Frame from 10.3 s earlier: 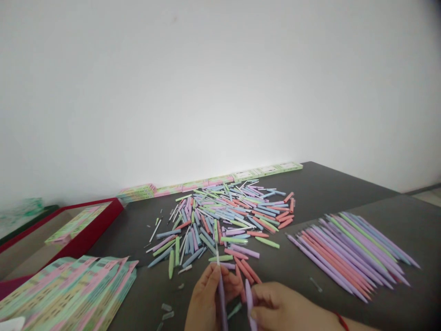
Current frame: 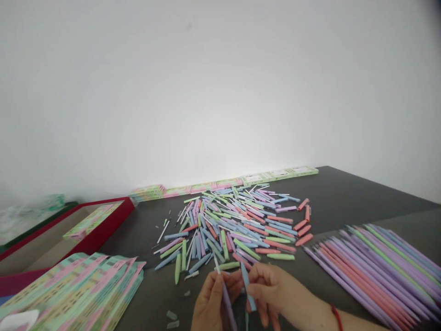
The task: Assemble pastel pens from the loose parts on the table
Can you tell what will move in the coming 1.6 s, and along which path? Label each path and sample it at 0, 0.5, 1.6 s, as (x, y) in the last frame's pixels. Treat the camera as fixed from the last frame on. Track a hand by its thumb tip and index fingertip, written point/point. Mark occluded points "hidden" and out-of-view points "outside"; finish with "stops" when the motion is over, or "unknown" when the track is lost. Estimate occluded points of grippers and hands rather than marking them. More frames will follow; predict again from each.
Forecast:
purple pen barrel with white refill: (228, 304) (233, 309) (245, 300)
blue pen cap: (248, 287) (241, 307) hidden
left hand: (226, 273)/(230, 281) (233, 277)/(236, 284) (246, 269)/(246, 274)
right hand: (242, 294)/(245, 293) outside/(253, 323) (259, 307)/(264, 314)

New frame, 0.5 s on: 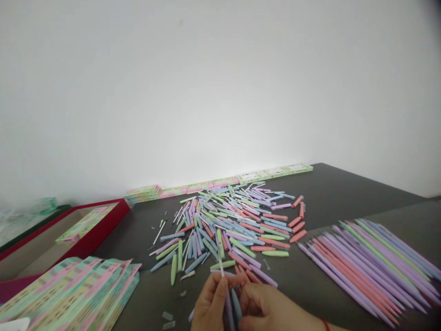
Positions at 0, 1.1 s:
purple pen barrel with white refill: (229, 308) (240, 299)
left hand: (229, 277)/(232, 283) (241, 268)/(241, 272)
right hand: outside/(248, 320) (254, 304)/(259, 311)

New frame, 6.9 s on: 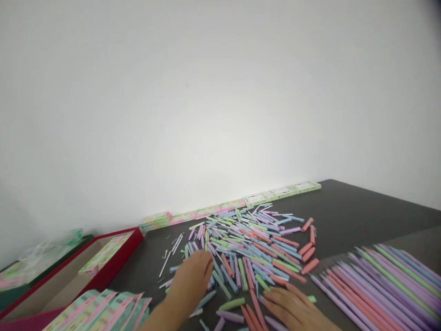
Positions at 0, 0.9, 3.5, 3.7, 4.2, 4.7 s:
left hand: (211, 264)/(213, 270) (215, 225)/(214, 221) unknown

